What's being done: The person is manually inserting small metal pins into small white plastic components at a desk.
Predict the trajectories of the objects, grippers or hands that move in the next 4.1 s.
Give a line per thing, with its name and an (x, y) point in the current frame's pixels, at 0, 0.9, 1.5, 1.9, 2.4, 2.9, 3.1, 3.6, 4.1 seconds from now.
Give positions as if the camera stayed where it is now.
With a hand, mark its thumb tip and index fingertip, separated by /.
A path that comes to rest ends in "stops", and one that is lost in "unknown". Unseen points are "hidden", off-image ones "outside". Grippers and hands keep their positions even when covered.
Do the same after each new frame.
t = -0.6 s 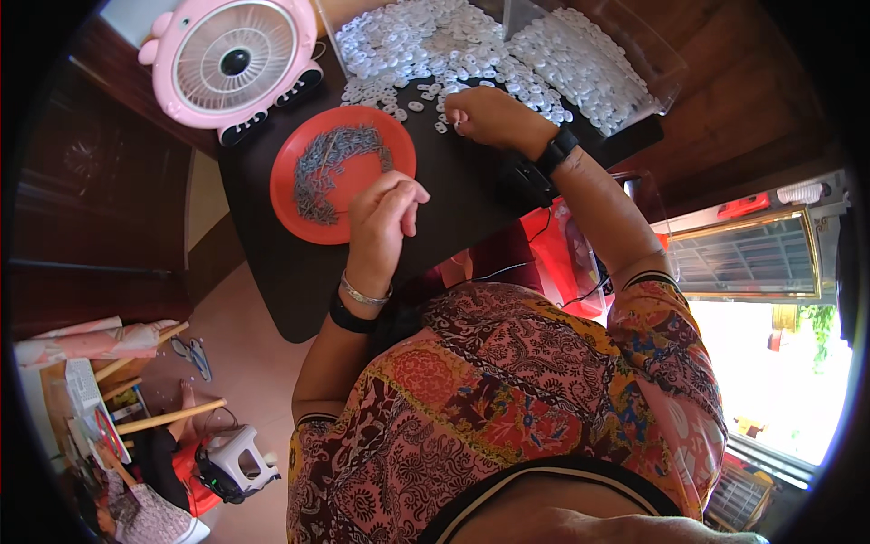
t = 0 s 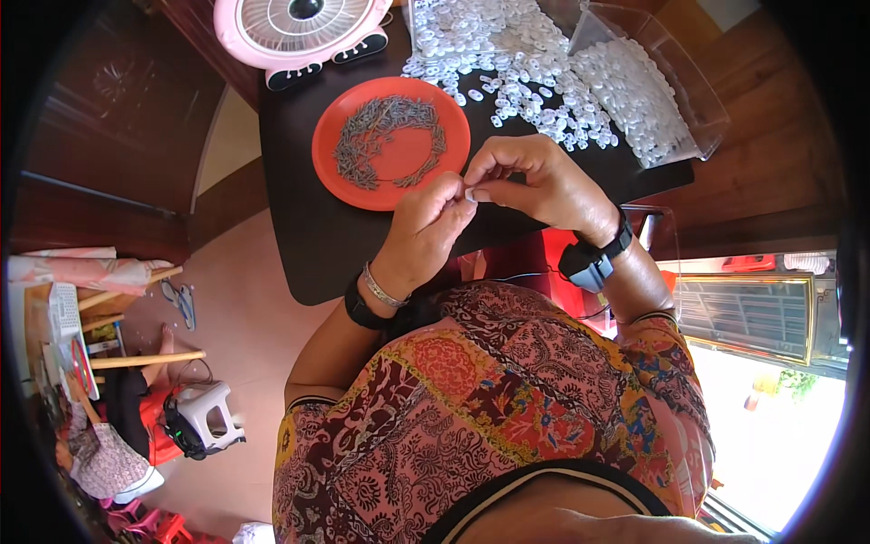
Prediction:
small white plastic component: (470, 194) (388, 181) (467, 164) (475, 170) (435, 137) (394, 107) (406, 116) (416, 123) (430, 129)
small metal pin: hidden hidden (475, 161) (450, 143) (420, 122) (392, 104) (404, 112) (414, 119) (428, 125)
left hand: (468, 202)/(464, 207) (384, 183)/(401, 202) (463, 161)/(479, 181) (470, 165)/(482, 184) (421, 112)/(440, 124) (391, 108)/(402, 118) (399, 115)/(408, 127) (412, 123)/(419, 136) (426, 132)/(432, 145)
right hand: (478, 197)/(472, 190) (473, 181)/(463, 170) (496, 202)/(494, 168) (492, 187)/(492, 167) (449, 130)/(448, 110) (457, 112)/(451, 103) (444, 124)/(442, 119) (464, 124)/(465, 119) (466, 116)/(461, 107)

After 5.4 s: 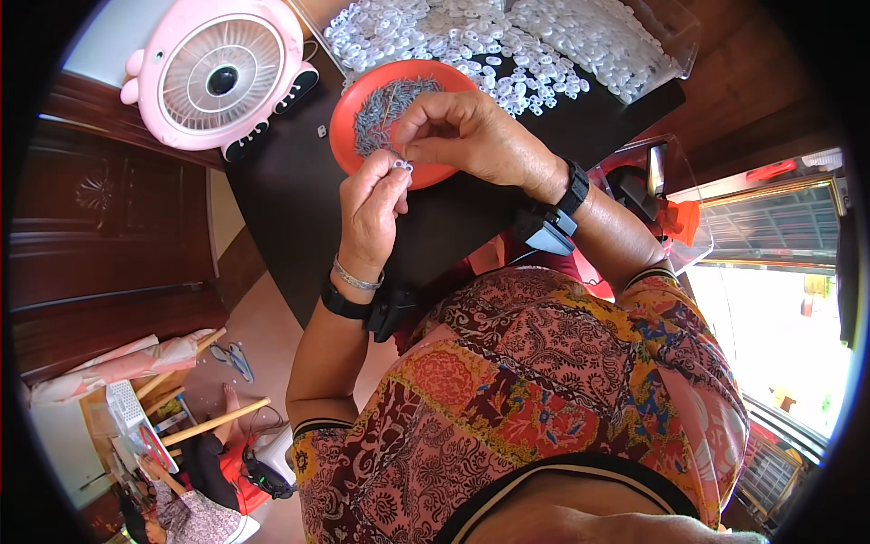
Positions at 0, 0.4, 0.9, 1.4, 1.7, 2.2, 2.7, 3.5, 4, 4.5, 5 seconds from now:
small white plastic component: (404, 166) (406, 167) (398, 165) (392, 163) (396, 165) (386, 165) (388, 164) (395, 166) (396, 165) hidden hidden
small white plastic component: hidden hidden hidden (486, 74) (447, 82) (393, 150) (394, 150) (397, 144) (397, 147) (394, 156) (398, 165)
left hand: (401, 169)/(406, 184) (404, 168)/(412, 182) (394, 166)/(402, 184) (386, 163)/(393, 182) (390, 166)/(400, 180) (377, 168)/(393, 179) (383, 168)/(397, 182) (390, 167)/(397, 182) (391, 167)/(397, 184) (388, 165)/(400, 178) (381, 159)/(405, 170)
right hand: (412, 154)/(401, 144) (412, 161)/(407, 155) (450, 97)/(441, 87) (487, 77)/(482, 69) (454, 84)/(441, 78) (406, 159)/(387, 148) (407, 150)/(401, 149) (408, 145)/(397, 137) (407, 150)/(398, 141) (404, 174)/(398, 158) (401, 186)/(392, 154)

